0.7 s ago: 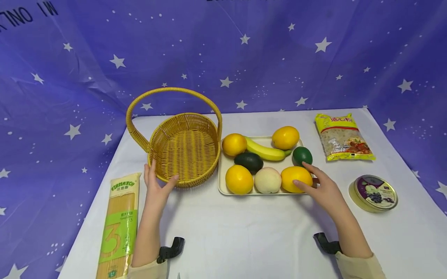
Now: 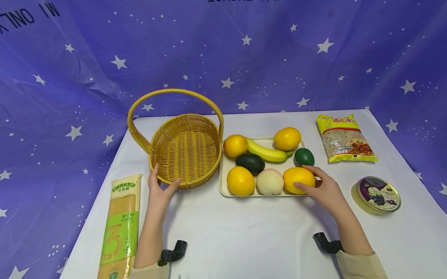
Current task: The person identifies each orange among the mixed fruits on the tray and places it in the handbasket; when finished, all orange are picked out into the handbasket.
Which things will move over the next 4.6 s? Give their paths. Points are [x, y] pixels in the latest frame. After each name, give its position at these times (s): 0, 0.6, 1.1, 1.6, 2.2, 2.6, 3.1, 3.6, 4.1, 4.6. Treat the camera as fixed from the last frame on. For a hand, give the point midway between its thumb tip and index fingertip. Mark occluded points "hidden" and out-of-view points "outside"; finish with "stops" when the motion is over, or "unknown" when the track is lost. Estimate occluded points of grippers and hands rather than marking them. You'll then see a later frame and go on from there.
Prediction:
orange: [299, 180] [283, 159] [240, 150] [201, 155] [187, 164] [186, 169] stops
right hand: [299, 173] [284, 153] [240, 145] [198, 149] [180, 158] [180, 166] [182, 165] [208, 145] [278, 119] unknown

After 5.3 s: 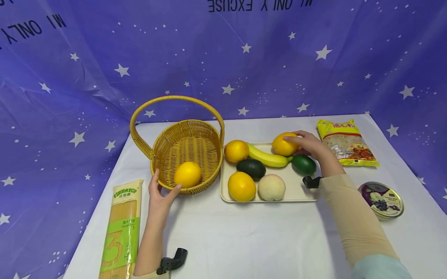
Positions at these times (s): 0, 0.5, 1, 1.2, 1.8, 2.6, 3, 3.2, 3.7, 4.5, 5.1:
orange: [286, 144] [284, 141] [263, 137] [252, 141] [217, 154] [204, 163] [203, 163] [204, 161] [203, 161] [198, 156] [201, 157]
right hand: [287, 136] [287, 132] [265, 128] [253, 131] [215, 145] [199, 155] [198, 154] [200, 154] [201, 154] [206, 153] [251, 147]

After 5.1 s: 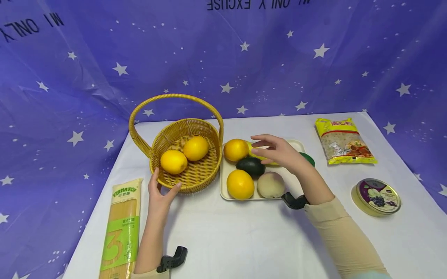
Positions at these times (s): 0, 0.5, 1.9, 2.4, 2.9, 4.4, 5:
orange: [240, 184] [240, 184] [231, 187] [231, 186] [223, 171] [187, 174] [187, 175]
right hand: [250, 145] [252, 171] [225, 182] [224, 181] [217, 166] [177, 161] [203, 142]

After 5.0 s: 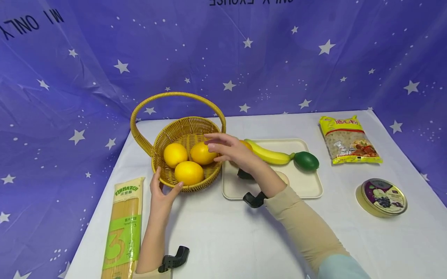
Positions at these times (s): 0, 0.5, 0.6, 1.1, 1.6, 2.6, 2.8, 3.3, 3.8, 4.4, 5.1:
orange: [245, 146] [245, 146] [245, 146] [234, 161] [235, 160] [221, 161] [209, 160] [190, 135] [194, 128] [194, 134] [197, 135]
right hand: [205, 141] [248, 129] [247, 133] [232, 146] [231, 151] [219, 148] [208, 146] [191, 124] [193, 119] [195, 125] [196, 126]

